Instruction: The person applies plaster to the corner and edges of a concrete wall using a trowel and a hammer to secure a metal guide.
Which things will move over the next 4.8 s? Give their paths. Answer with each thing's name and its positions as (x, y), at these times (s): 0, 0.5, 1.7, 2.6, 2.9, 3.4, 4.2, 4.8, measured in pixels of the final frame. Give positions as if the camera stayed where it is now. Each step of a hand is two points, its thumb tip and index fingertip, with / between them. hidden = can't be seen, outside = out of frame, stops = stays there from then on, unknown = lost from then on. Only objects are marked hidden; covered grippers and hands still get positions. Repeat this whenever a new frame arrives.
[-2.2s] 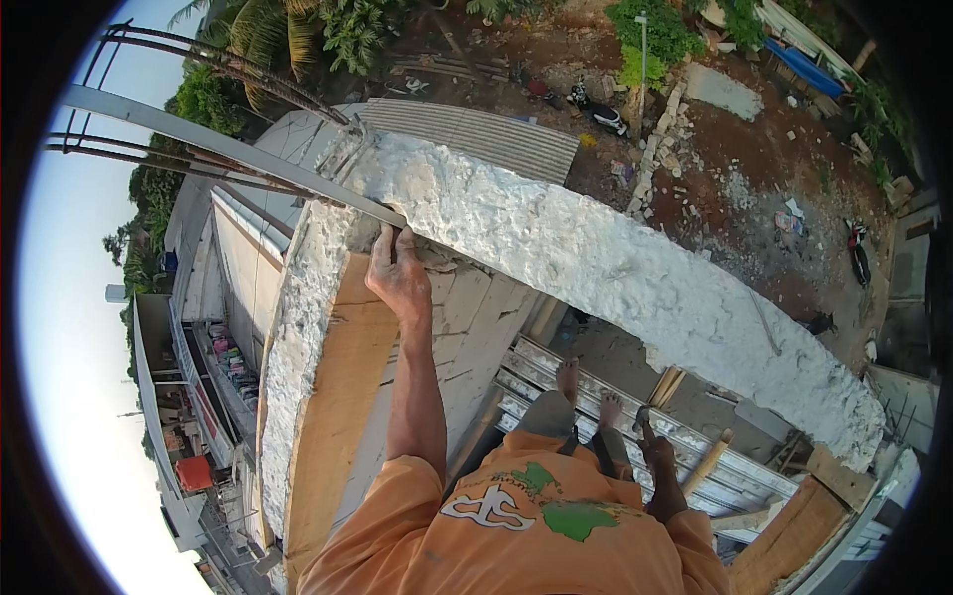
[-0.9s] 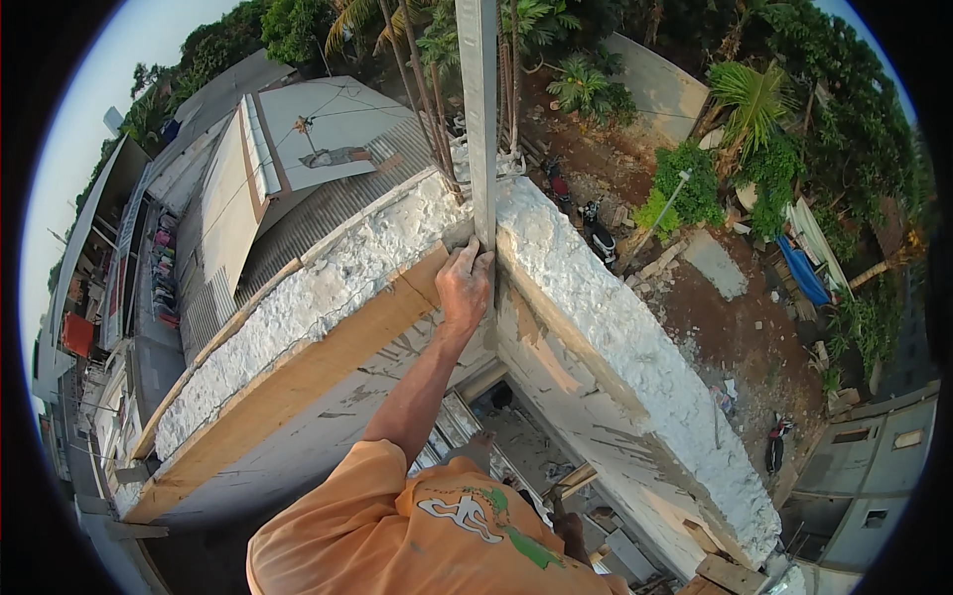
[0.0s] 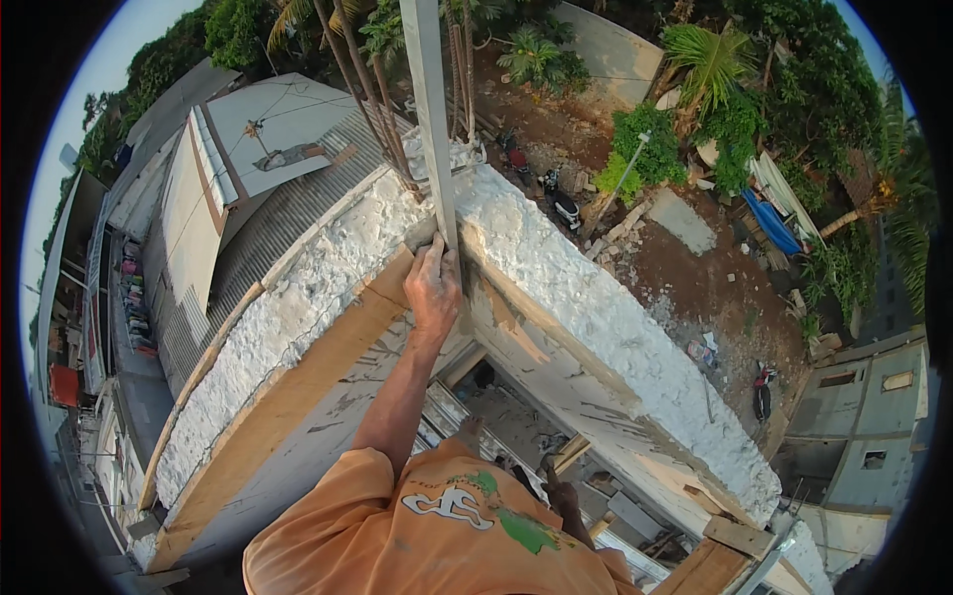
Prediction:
long metal guide bar: (432, 104) (415, 117) (462, 126) (465, 124) (481, 128) (149, 332) (155, 369) (150, 367)
claw hammer with wooden handle: (549, 472) (540, 485) (546, 486) (553, 472) (553, 471) (532, 408) (562, 405) (538, 378)
left hand: (449, 255)/(442, 236) (446, 255)/(436, 237) (467, 268)/(454, 241) (466, 269)/(449, 240) (468, 289)/(451, 258) (296, 399)/(258, 350) (262, 391)/(224, 371) (267, 395)/(228, 369)
right hand: (545, 489)/(545, 486) (531, 501)/(538, 485) (538, 500)/(550, 508) (544, 486)/(555, 470) (544, 488)/(558, 479) (528, 441)/(548, 442) (462, 385)/(491, 346) (444, 346)/(472, 329)

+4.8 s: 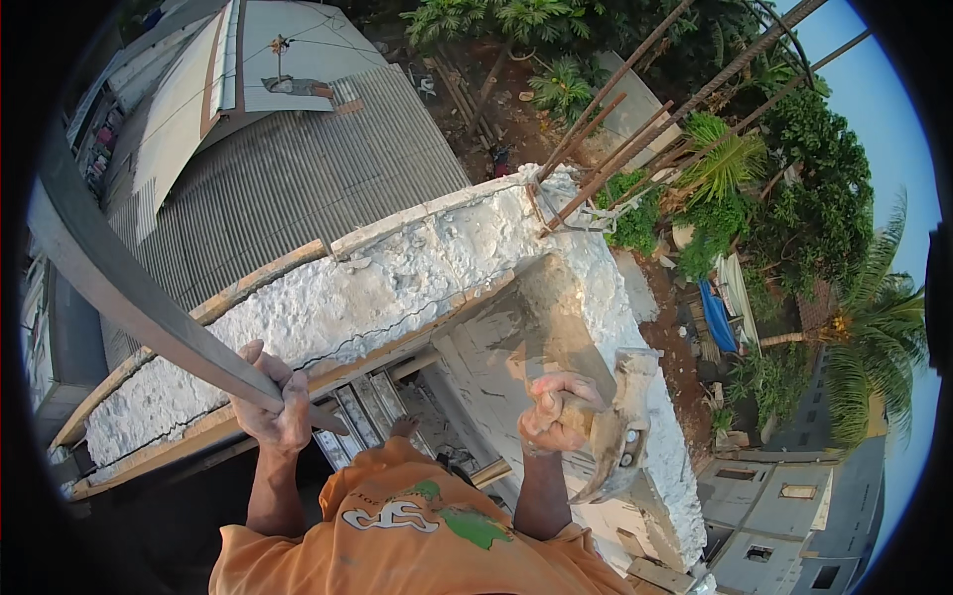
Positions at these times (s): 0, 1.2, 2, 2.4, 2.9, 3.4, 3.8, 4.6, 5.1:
long metal guide bar: (134, 297) (152, 244) (128, 298) (127, 262) (142, 269) (140, 270) (132, 261) (120, 275) (121, 278)
claw hammer with wooden handle: (614, 428) (533, 328) (617, 412) (564, 351) (548, 333) (533, 332) (531, 316) (589, 389) (588, 397)
right hand: (532, 382)/(555, 371) (505, 344)/(520, 341) (541, 375)/(549, 370) (513, 357)/(529, 360) (513, 351)/(529, 347) (503, 349)/(517, 343) (506, 339)/(515, 330) (537, 365)/(539, 358) (530, 363)/(532, 365)

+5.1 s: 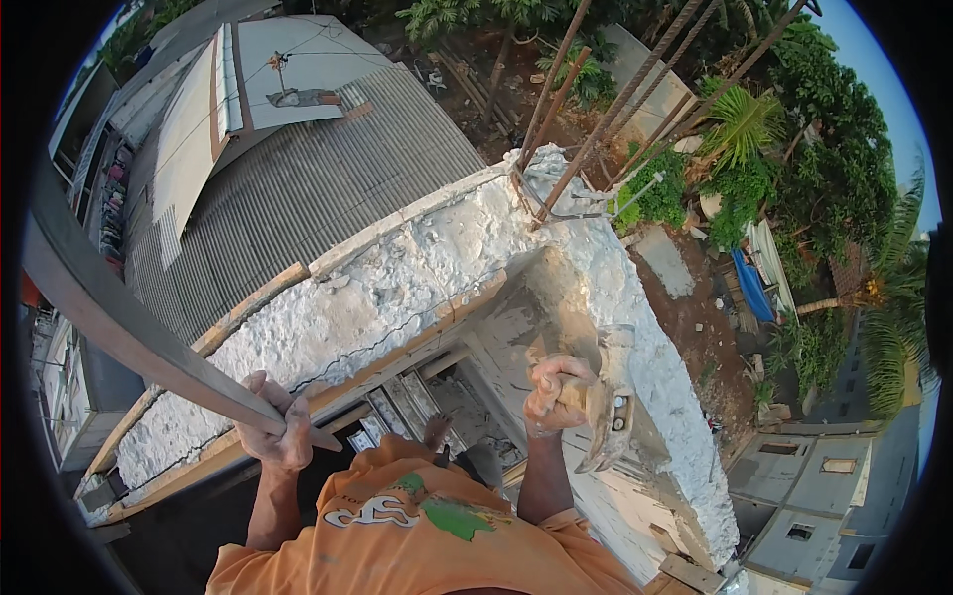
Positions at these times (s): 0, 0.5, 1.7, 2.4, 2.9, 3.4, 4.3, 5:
long metal guide bar: (119, 327) (131, 348) (143, 349) (118, 310) (114, 301) (116, 291) (154, 345) (198, 327)
claw hammer with wooden handle: (603, 402) (597, 403) (511, 328) (492, 343) (526, 312) (534, 321) (499, 412) (658, 526)
left hand: (293, 402)/(253, 368) (296, 405)/(253, 366) (281, 399)/(239, 357) (281, 398)/(242, 356) (288, 394)/(248, 357) (298, 409)/(262, 369) (268, 388)/(230, 353) (319, 395)/(282, 363)
right hand: (538, 367)/(543, 368) (532, 369)/(538, 356) (492, 347)/(513, 344) (482, 364)/(509, 357) (503, 342)/(521, 328) (506, 346)/(529, 331) (490, 422)/(511, 420) (651, 537)/(677, 529)

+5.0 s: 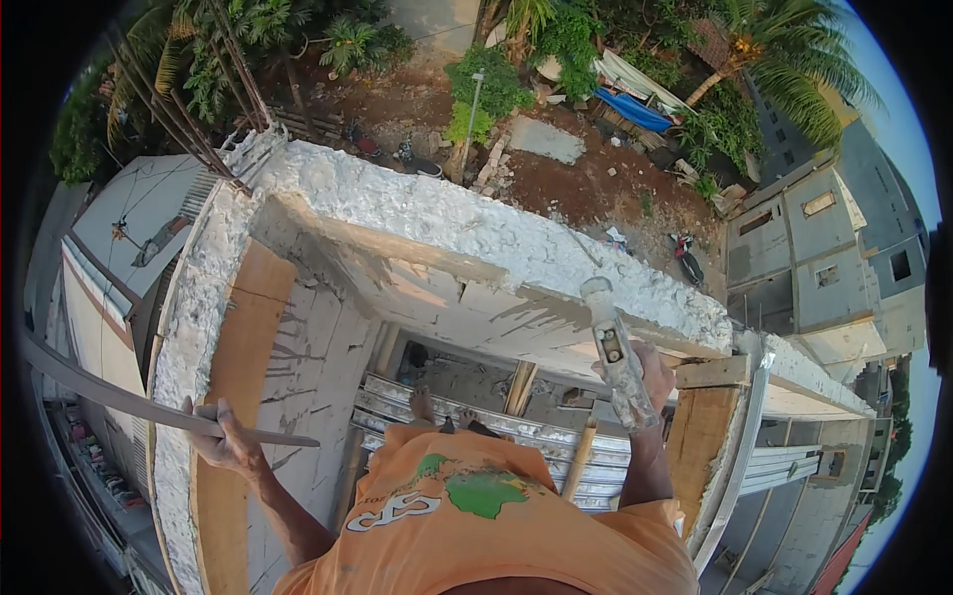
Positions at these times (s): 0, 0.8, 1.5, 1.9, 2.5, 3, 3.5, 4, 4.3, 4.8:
long metal guide bar: (127, 402) (215, 197) (478, 109) (482, 114) (356, 103) (346, 55) (340, 66) (341, 86) (288, 109) (227, 129)
claw hammer with wooden handle: (616, 354) (677, 303) (678, 312) stops
left hand: (220, 405)/(189, 399) (301, 284)/(269, 277) (411, 275)/(378, 256) (433, 284)/(400, 254) (360, 266)/(339, 256) (360, 255)/(345, 247) (360, 253)/(346, 244) (353, 255)/(343, 250) (347, 253)/(340, 249) (339, 254)/(328, 249)
right hand: (604, 367)/(625, 343) (685, 326)/(707, 307) (663, 265)/(703, 209) (338, 175)/(362, 133) (255, 115)/(272, 103) (251, 123)/(273, 103) (246, 152)/(275, 127) (300, 139)/(340, 91) (429, 315)/(441, 254) (606, 260)/(616, 239)

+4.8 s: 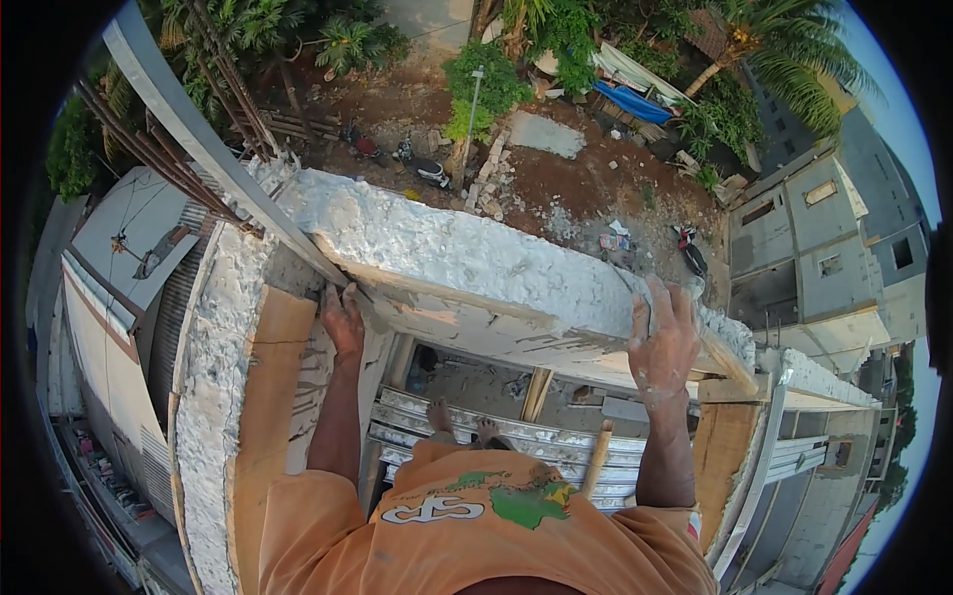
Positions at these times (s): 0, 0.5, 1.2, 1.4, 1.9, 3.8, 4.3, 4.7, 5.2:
long metal guide bar: (216, 156) (301, 159) (177, 193) (170, 195) (265, 182) (400, 69) (345, 170) (286, 225) (258, 80)
long nail: (625, 283) (635, 292) (648, 305) (597, 322) (476, 358) (361, 303) (339, 303) (342, 299) (352, 294)
left hand: (350, 287)/(338, 280) (360, 284)/(341, 277) (350, 294)/(334, 284) (353, 295)/(335, 284) (355, 290)/(342, 278) (368, 296)/(362, 283) (346, 297)/(348, 290) (353, 295)/(349, 287) (365, 283)/(362, 281)
right hand: (644, 303)/(655, 281) (646, 300)/(651, 297) (654, 319)/(657, 319) (635, 354)/(639, 353) (492, 376)/(492, 373) (372, 305)/(345, 301) (470, 382)/(460, 372) (511, 427)/(509, 420) (498, 404)/(495, 395)

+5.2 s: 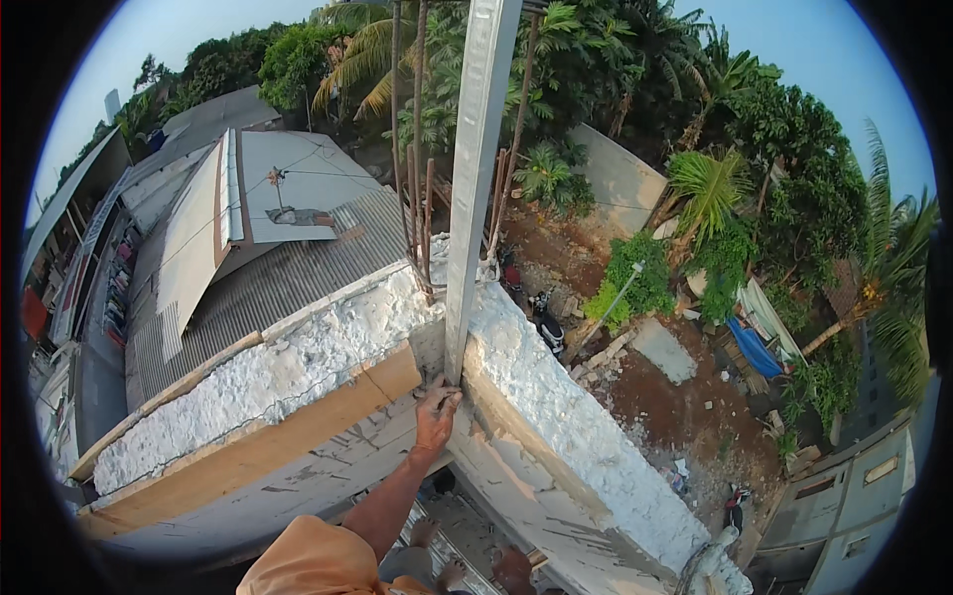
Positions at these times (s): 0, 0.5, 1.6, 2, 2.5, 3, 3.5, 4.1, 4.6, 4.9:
long metal guide bar: (474, 178) (540, 23) (570, 206) (552, 231) (547, 244) (543, 257) (536, 258) (455, 353) (479, 320) (521, 271)
right hand: (494, 555)/(497, 547) (498, 514)/(498, 506) (506, 556)/(509, 549) (497, 561)/(499, 555) (504, 567)/(507, 560) (517, 580)/(522, 573) (519, 586)/(522, 579) (540, 577)/(550, 572) (722, 593)/(754, 575) (699, 594)/(738, 569)

